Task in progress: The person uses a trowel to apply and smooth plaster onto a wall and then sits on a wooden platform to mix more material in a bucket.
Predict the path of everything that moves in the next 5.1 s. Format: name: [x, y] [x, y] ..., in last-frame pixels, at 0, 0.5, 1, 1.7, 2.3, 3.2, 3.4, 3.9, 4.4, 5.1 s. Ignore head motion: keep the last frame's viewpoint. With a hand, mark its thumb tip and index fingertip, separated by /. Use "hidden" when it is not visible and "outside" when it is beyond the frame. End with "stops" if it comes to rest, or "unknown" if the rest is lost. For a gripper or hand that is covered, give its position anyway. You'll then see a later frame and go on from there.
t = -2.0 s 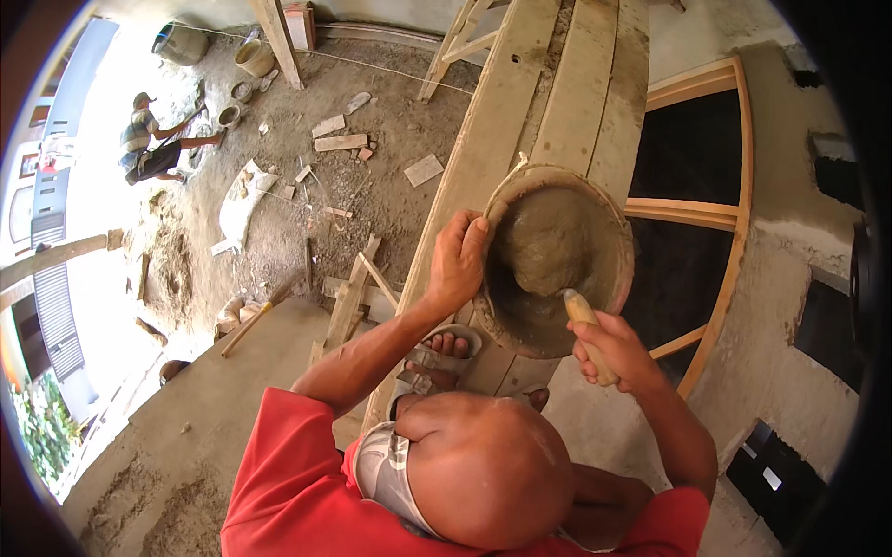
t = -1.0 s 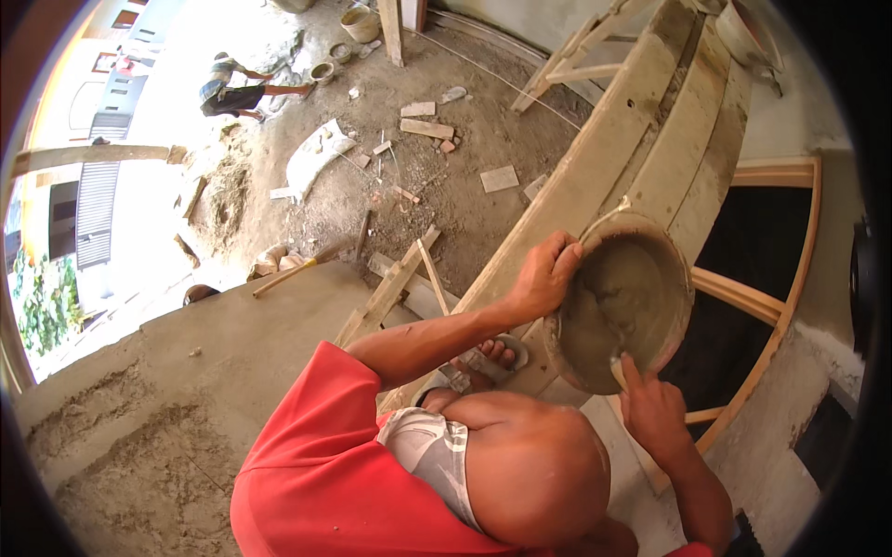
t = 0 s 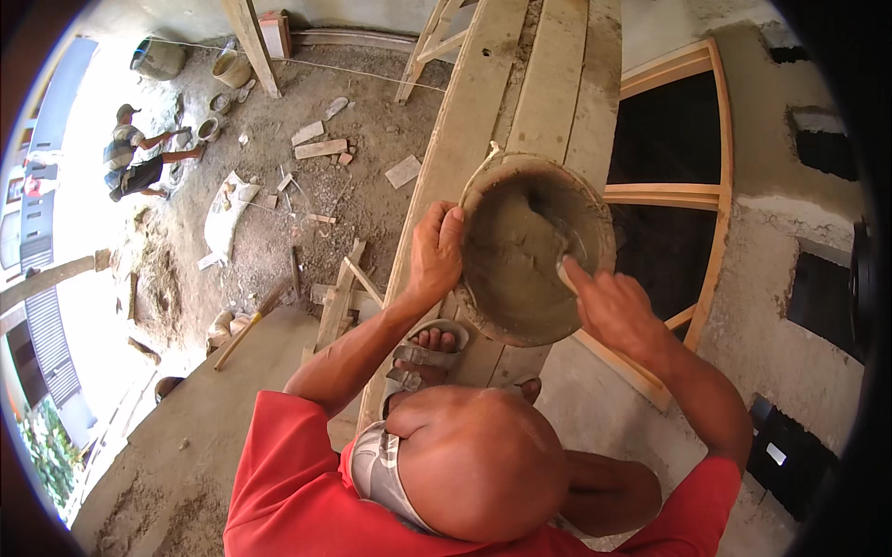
wooden-handled trowel: [563, 262] [545, 316] [570, 223] [567, 297] [538, 280] [560, 312] [541, 314] [580, 235] [582, 269] [538, 298]
right hand: [597, 302]/[578, 262] [587, 344]/[565, 315] [594, 252]/[584, 230] [599, 329]/[574, 308] [549, 325]/[535, 290] [592, 346]/[572, 310] [580, 350]/[561, 320] [616, 257]/[606, 237] [614, 300]/[598, 272] [557, 336]/[544, 317]

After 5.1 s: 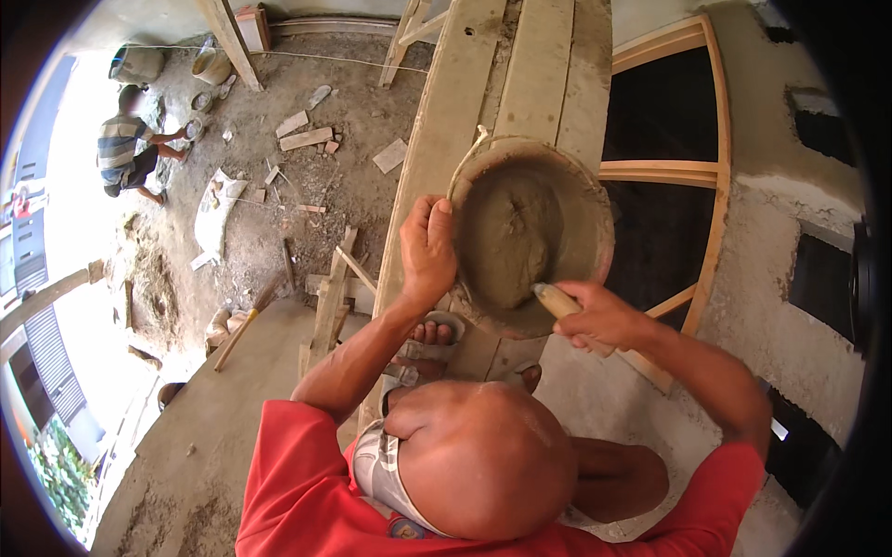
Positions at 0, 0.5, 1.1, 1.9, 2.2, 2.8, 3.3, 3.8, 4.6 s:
wooden-handled trowel: [539, 288] [588, 275] [573, 290] [586, 310] [587, 221] [587, 253] [577, 260] [540, 288] [564, 282]
left hand: [443, 200]/[454, 212] [445, 199]/[455, 213] [444, 201]/[451, 216] [444, 199]/[454, 212] [448, 197]/[457, 210] [448, 199]/[459, 211] [456, 188]/[464, 204] stops
right hand: [561, 328]/[546, 307] [609, 307]/[601, 267] [606, 328]/[584, 285] [627, 338]/[607, 305] [622, 252]/[605, 221] [625, 274]/[600, 260] [616, 287]/[595, 273] [563, 322]/[544, 288] [595, 327]/[574, 283]

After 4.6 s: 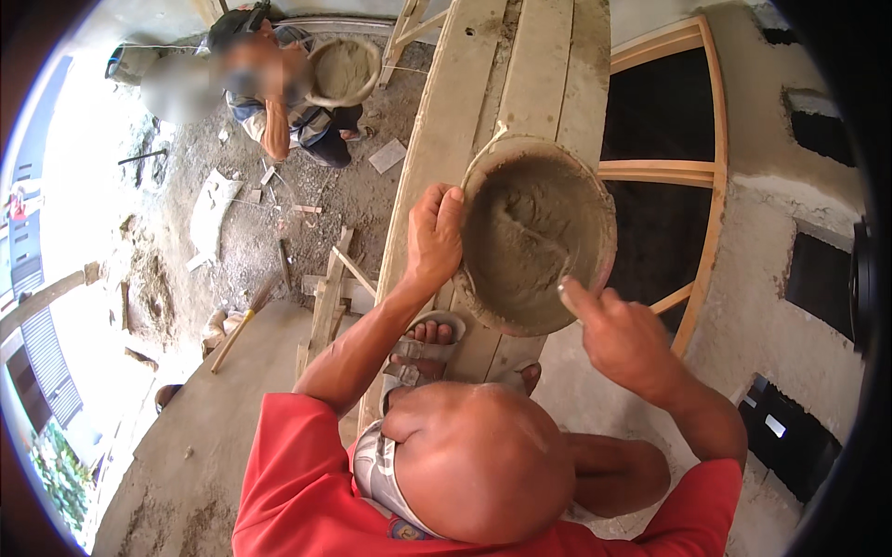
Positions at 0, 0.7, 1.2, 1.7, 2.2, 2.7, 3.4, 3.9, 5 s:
wooden-handled trowel: [563, 281] [613, 235] [563, 277] [552, 225] [597, 202] [563, 262] [584, 288] [559, 300] [611, 256]
left hand: [453, 190]/[460, 209] [452, 189]/[459, 208] [453, 188]/[458, 203] [457, 187]/[461, 206] [452, 191]/[456, 205] [433, 189]/[441, 208] [460, 193]/[461, 199] [454, 268]/[450, 260] [482, 297]/[475, 281]
right hand: [594, 325]/[573, 282] [644, 284]/[616, 248] [607, 313]/[588, 293] [588, 255]/[566, 229] [617, 252]/[611, 234] [584, 275]/[574, 273] [599, 325]/[594, 278] [589, 333]/[569, 300] [640, 299]/[635, 268]

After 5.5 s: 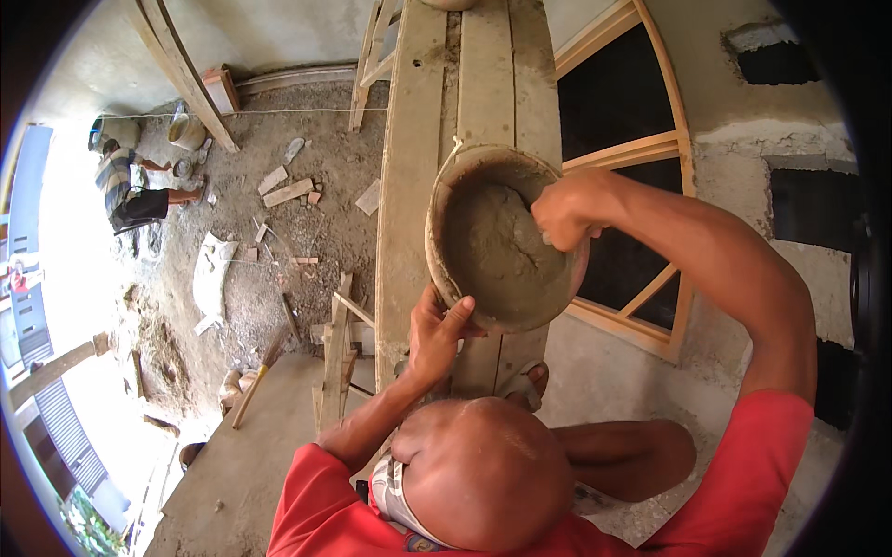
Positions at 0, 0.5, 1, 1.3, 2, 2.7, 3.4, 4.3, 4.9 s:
wooden-handled trowel: [541, 234] [522, 280] [566, 249] [530, 271] [545, 284] [558, 296] [559, 271] [542, 274] [589, 260]
left hand: [470, 297]/[467, 287] [470, 294]/[465, 283] [459, 284]/[447, 277] [455, 276]/[448, 270] [458, 282]/[450, 270] [463, 282]/[453, 274] [457, 282]/[449, 268] [465, 281]/[457, 274] [461, 274]/[450, 270]
right hand: [575, 243]/[574, 243] [540, 304]/[524, 278] [598, 288]/[578, 251] [562, 304]/[546, 277] [581, 312]/[561, 294] [601, 311]/[572, 288] [590, 299]/[580, 281] [570, 297]/[539, 274] [612, 292]/[595, 247]

